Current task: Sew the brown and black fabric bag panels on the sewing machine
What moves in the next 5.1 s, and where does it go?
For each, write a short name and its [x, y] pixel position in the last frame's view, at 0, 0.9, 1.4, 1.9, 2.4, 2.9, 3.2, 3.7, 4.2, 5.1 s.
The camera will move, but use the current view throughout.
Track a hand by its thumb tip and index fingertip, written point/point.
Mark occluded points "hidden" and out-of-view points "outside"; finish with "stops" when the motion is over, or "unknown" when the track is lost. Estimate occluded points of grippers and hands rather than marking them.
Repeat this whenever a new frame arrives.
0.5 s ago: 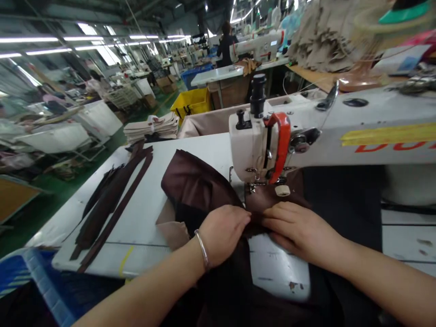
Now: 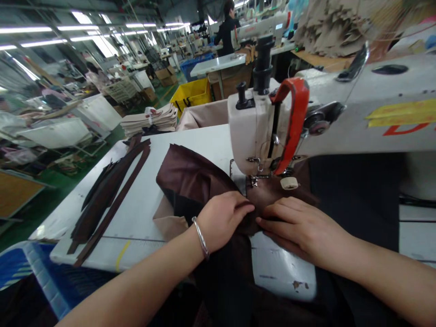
brown and black fabric bag panels: [253, 216] [255, 208] [257, 207] [258, 206] [259, 205] [263, 211] [259, 213] [252, 220] [253, 218] [261, 218]
left hand: [253, 206]/[253, 211] [256, 203]/[249, 213] [251, 208]/[257, 207] [255, 209]/[259, 210] [256, 211]/[258, 208] [261, 221]/[257, 222] [252, 221]/[254, 212] [256, 198]/[241, 216] [257, 198]/[247, 215] [256, 225]/[262, 215]
right hand: [270, 231]/[256, 223] [267, 213]/[260, 215] [268, 206]/[263, 203] [269, 206]/[262, 202] [269, 209]/[263, 205] [262, 221]/[265, 220] [269, 226]/[269, 232] [270, 235]/[260, 231] [272, 236]/[260, 231] [276, 236]/[266, 236]

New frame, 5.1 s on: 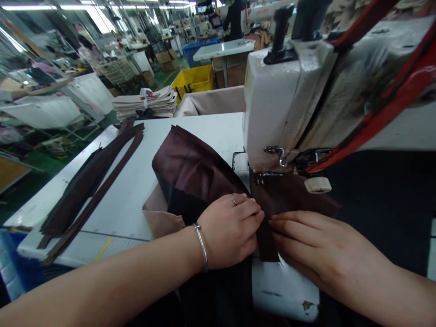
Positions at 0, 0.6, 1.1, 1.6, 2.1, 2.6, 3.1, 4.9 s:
brown and black fabric bag panels: [267, 223] [263, 210] [257, 205] [259, 204] [263, 211] [260, 209] [258, 203] [258, 237]
left hand: [261, 231]/[268, 218] [258, 208]/[263, 201] [257, 190]/[247, 204] [262, 189]/[250, 204] [258, 211]/[265, 205] [255, 206]/[263, 200] [252, 200]/[260, 194] [244, 194]/[247, 184]
right hand: [286, 246]/[272, 244] [282, 220]/[268, 218] [281, 217]/[262, 211] [280, 219]/[263, 212] [280, 223]/[267, 218] [279, 224]/[263, 213] [279, 217]/[261, 205] [331, 202]/[304, 188]

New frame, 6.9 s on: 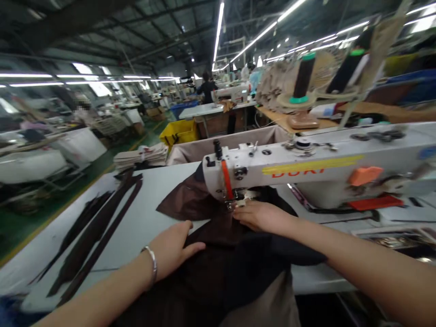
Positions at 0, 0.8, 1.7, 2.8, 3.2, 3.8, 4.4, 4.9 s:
brown and black fabric bag panels: [223, 250] [222, 253] [220, 252] [234, 244] [234, 242] [234, 241] [237, 238] [238, 238]
left hand: [202, 244]/[195, 234] [225, 218]/[224, 214] [214, 208]/[222, 208] [227, 221]/[230, 220] [243, 224]/[232, 212] [224, 211]/[225, 216] [229, 215]/[232, 213] [228, 218]/[232, 213]
right hand: [238, 225]/[232, 217] [242, 236]/[226, 225] [237, 245]/[224, 223] [244, 209]/[245, 201] [244, 225]/[232, 220] [243, 218]/[239, 216] [247, 213]/[246, 218] [247, 205]/[255, 211]

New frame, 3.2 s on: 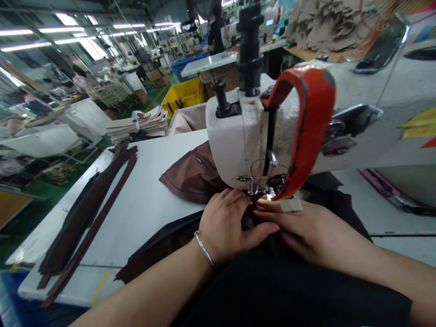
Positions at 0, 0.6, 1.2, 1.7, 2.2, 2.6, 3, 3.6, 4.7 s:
brown and black fabric bag panels: [262, 254] [261, 248] [265, 245] [267, 244] [268, 244] [267, 247] [265, 244] [266, 246] [261, 253]
left hand: [280, 229]/[256, 203] [245, 202]/[244, 207] [253, 208]/[255, 203] [250, 211]/[256, 203] [252, 210]/[251, 211] [251, 212]/[255, 208] [251, 211]/[255, 208] [251, 211]/[256, 204] [252, 214]/[255, 208]
right hand: [278, 227]/[257, 218] [275, 213]/[266, 208] [283, 208]/[278, 213] [281, 193]/[295, 203] [282, 198]/[281, 202] [282, 200]/[270, 199] unknown

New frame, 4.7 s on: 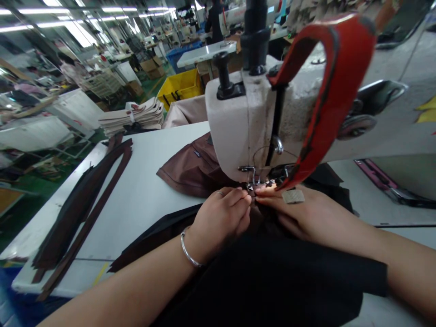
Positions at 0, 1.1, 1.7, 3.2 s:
brown and black fabric bag panels: [259, 245] [255, 245] [254, 243] [266, 236]
left hand: [251, 207]/[254, 201] [248, 203]/[248, 200] [247, 200]/[247, 199] [227, 309]/[208, 312]
right hand: [276, 212]/[256, 201] [270, 217]/[254, 196] [270, 215]/[255, 196] [323, 226]/[317, 207]

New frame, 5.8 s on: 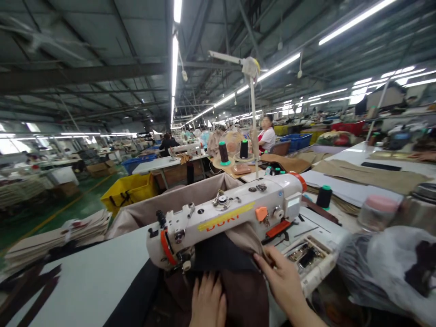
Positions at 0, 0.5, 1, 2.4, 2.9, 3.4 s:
brown and black fabric bag panels: [221, 277] [212, 271] [208, 274] [200, 297] [203, 305] [202, 305]
right hand: [254, 258]/[260, 267] [244, 274]/[232, 236] [214, 294]/[206, 290] outside outside outside

